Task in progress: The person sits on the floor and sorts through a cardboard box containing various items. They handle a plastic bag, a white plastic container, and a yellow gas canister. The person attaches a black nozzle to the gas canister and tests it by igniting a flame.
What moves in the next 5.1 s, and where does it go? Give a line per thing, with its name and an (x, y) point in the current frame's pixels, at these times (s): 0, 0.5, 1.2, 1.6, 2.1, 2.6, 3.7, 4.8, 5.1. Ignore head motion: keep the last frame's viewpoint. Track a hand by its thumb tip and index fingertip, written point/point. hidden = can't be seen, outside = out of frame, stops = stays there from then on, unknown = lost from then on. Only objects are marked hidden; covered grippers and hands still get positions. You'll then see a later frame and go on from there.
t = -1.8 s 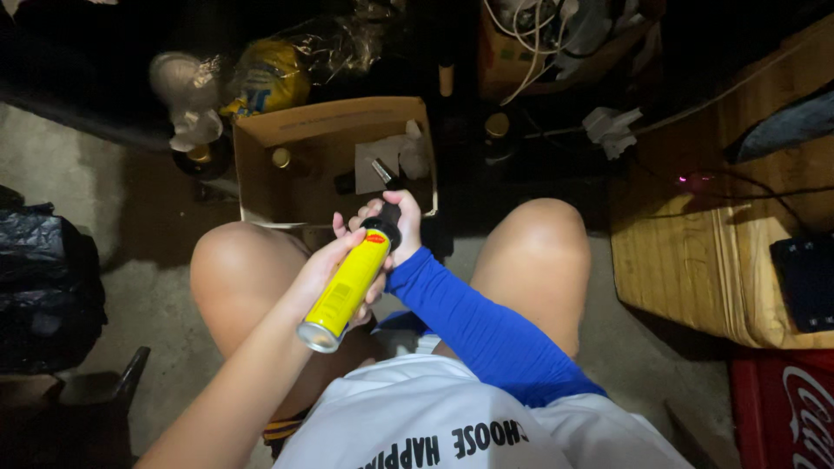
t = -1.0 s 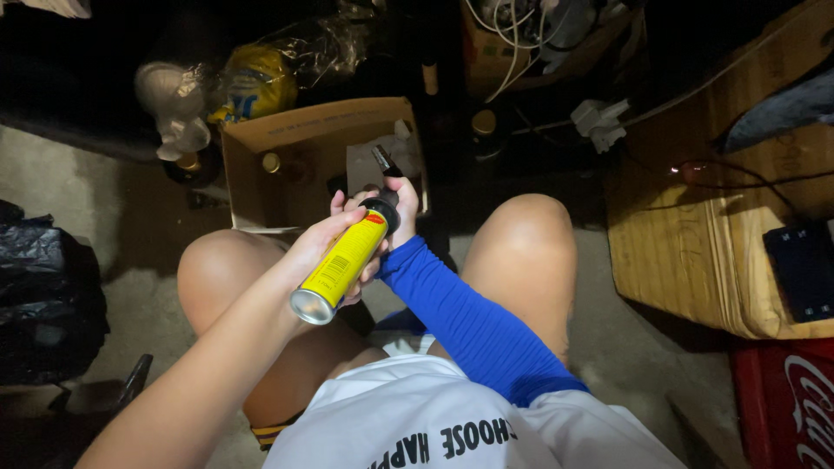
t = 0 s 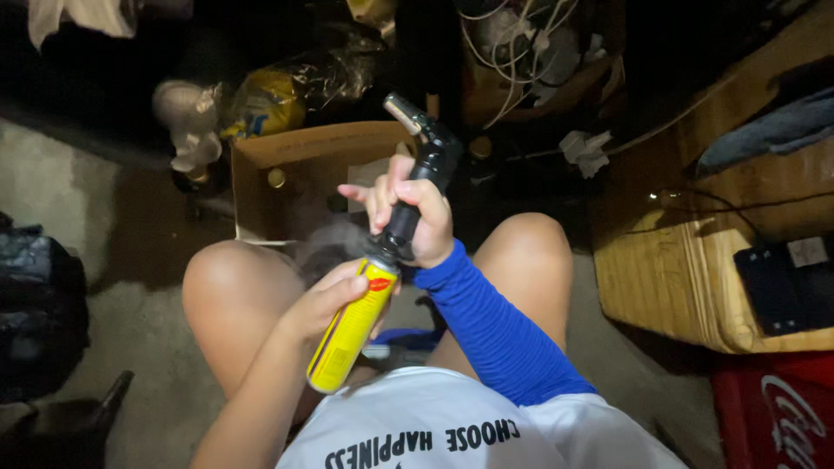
yellow gas canister: (352, 326) (379, 298) (384, 298) (396, 307) (396, 306) (388, 300) (385, 306) (369, 321) (362, 317)
black torch with metal nozzle: (424, 177) (431, 184) (433, 163) (424, 171) (427, 165) (433, 167) (419, 175) (384, 219) (380, 226)
left hand: (363, 282)/(393, 290) (401, 296)/(398, 272) (400, 269)/(408, 259) (403, 259)/(427, 271) (401, 259)/(424, 268) (410, 267)/(406, 265) (408, 267)/(409, 263) (365, 264)/(394, 293) (360, 258)/(386, 289)
right hand: (404, 185)/(401, 197) (409, 186)/(410, 195) (445, 123)/(428, 169) (431, 128)/(420, 175) (427, 138)/(415, 176) (417, 158)/(416, 179) (405, 167)/(407, 188) (375, 205)/(377, 226) (372, 211)/(376, 230)

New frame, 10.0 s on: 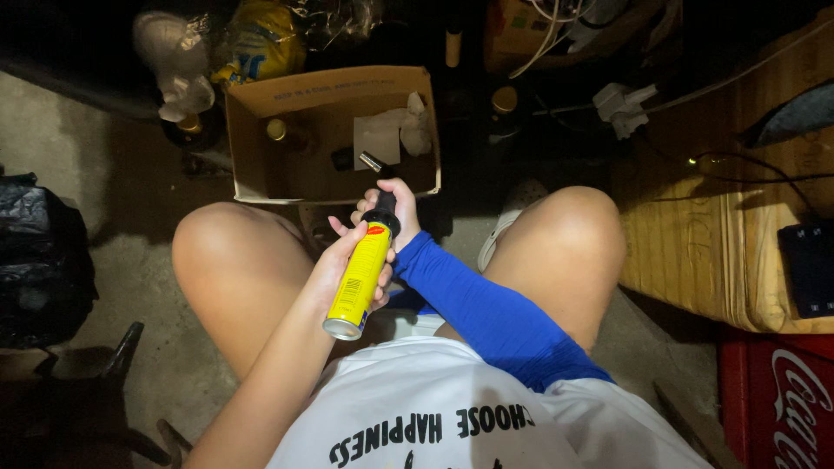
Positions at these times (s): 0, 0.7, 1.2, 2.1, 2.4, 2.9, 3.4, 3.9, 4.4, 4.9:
yellow gas canister: (358, 279) (361, 274) (360, 274) (362, 271) (363, 271) (364, 270) (371, 269) (395, 216) (372, 222) (370, 226)
black torch with metal nozzle: (384, 198) (384, 200) (386, 199) (388, 194) (390, 194) (391, 194) (448, 103) (492, 78) outside (551, 168)
left hand: (359, 220)/(389, 257) (361, 219)/(389, 254) (362, 218)/(391, 253) (365, 215)/(393, 250) (366, 215)/(394, 250) (366, 214)/(394, 249) (381, 209)/(410, 238) (409, 222)/(396, 192) (376, 211)/(369, 191) (378, 221)/(364, 193)
right hand: (380, 179)/(380, 200) (381, 182)/(381, 203) (383, 180)/(382, 203) (387, 175)/(386, 199) (387, 175)/(386, 199) (388, 176)/(387, 199) (430, 98)/(425, 114) (466, 95)/(477, 107) (716, 175)/(694, 205) (623, 138)/(552, 87)

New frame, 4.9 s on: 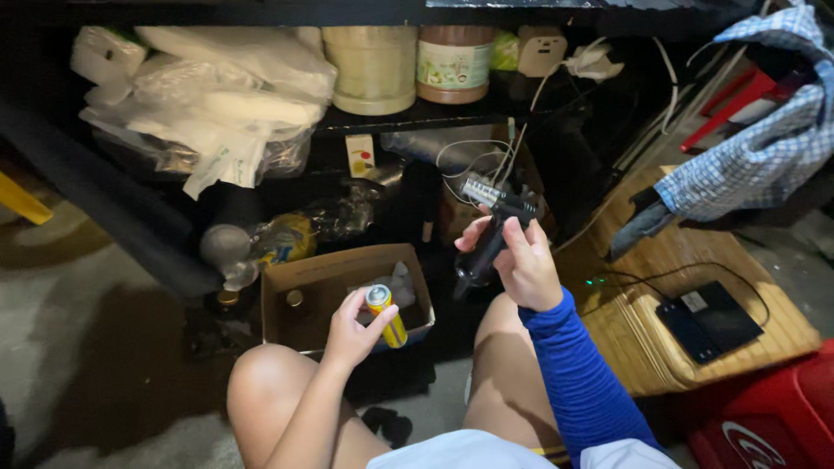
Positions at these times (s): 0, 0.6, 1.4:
yellow gas canister: (387, 317) (375, 303) (391, 274)
black torch with metal nozzle: (493, 237) (464, 251) (412, 247)
left hand: (393, 311)/(381, 296) (400, 300)/(388, 289) (402, 244)/(398, 245)
right hand: (513, 219)/(485, 211) (494, 218)/(450, 224) (440, 207)/(417, 213)

